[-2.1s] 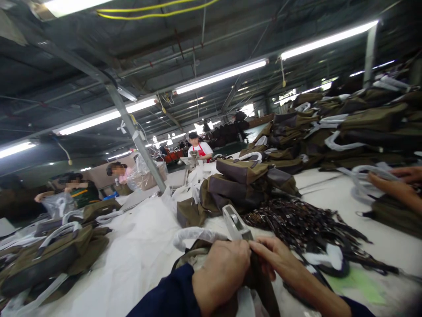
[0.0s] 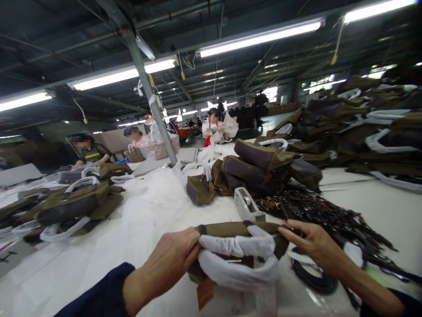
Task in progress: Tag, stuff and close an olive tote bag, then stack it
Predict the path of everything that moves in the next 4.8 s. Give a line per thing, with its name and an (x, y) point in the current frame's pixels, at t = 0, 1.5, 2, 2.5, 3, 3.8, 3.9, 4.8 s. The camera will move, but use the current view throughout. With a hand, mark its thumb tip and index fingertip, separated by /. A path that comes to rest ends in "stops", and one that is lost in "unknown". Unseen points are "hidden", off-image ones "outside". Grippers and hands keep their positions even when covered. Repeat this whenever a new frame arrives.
olive tote bag with white-wrapped handles: (236, 257) (218, 253) (213, 270) (218, 258) (227, 257) (242, 264) (243, 264) (238, 265)
left hand: (203, 243)/(201, 252) (193, 256)/(191, 241) (173, 263)/(175, 248) (214, 276)/(203, 252) (197, 215)/(186, 203) (210, 226)/(212, 217) (214, 228)/(216, 222) (207, 238)/(214, 256)
right hand: (280, 231)/(285, 239) (258, 232)/(253, 218) (229, 221)/(227, 222) (225, 240)/(212, 234) (222, 219)/(211, 201) (249, 213)/(247, 210) (250, 215)/(246, 217) (269, 214)/(272, 236)

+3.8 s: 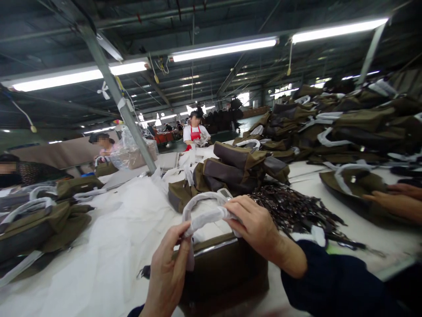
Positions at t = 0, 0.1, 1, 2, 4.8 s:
left hand: (188, 237)/(191, 226) (192, 239)/(195, 231) (185, 252)/(194, 269) (187, 228)/(194, 216) unknown
right hand: (227, 216)/(225, 213) (227, 219)/(224, 220) (244, 215)/(249, 236) (224, 205)/(221, 198) (206, 199)/(206, 206)

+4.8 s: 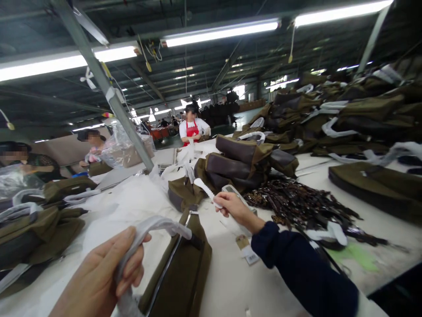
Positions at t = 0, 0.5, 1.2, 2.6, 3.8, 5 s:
olive tote bag with white-wrapped handles: hidden (206, 268) (210, 273) (236, 280) (234, 282) (217, 308)
white plastic tie strip: (207, 191) (221, 216) (223, 230) (219, 209) (209, 212) (199, 201)
right hand: (214, 199)/(214, 206) (240, 235)/(241, 246) (240, 236)/(243, 247) (223, 214)/(223, 221) (215, 203)/(211, 214) (197, 207)/(205, 217)

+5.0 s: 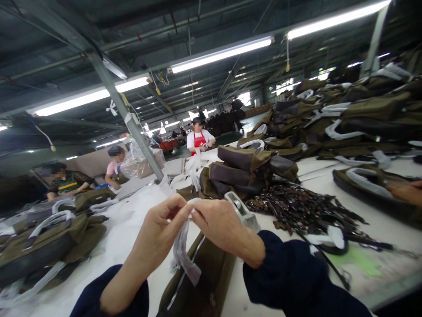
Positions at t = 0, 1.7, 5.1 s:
olive tote bag with white-wrapped handles: (201, 280) (218, 291) hidden
left hand: (192, 207)/(188, 216) (205, 235)/(201, 207) (198, 250)/(198, 258)

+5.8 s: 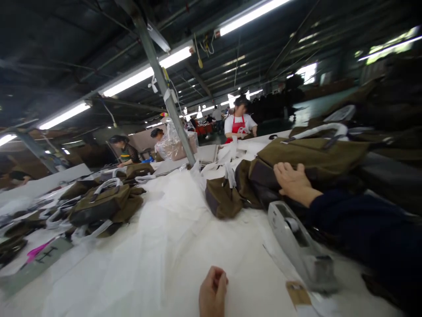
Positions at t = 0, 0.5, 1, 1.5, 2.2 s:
olive tote bag with dark brown base: (307, 163) (313, 165) (324, 165) (335, 179) (344, 178)
right hand: (268, 185)/(269, 166) (276, 182)/(279, 179) (296, 168)/(300, 170) (324, 169)/(328, 167) (345, 165)/(341, 169)

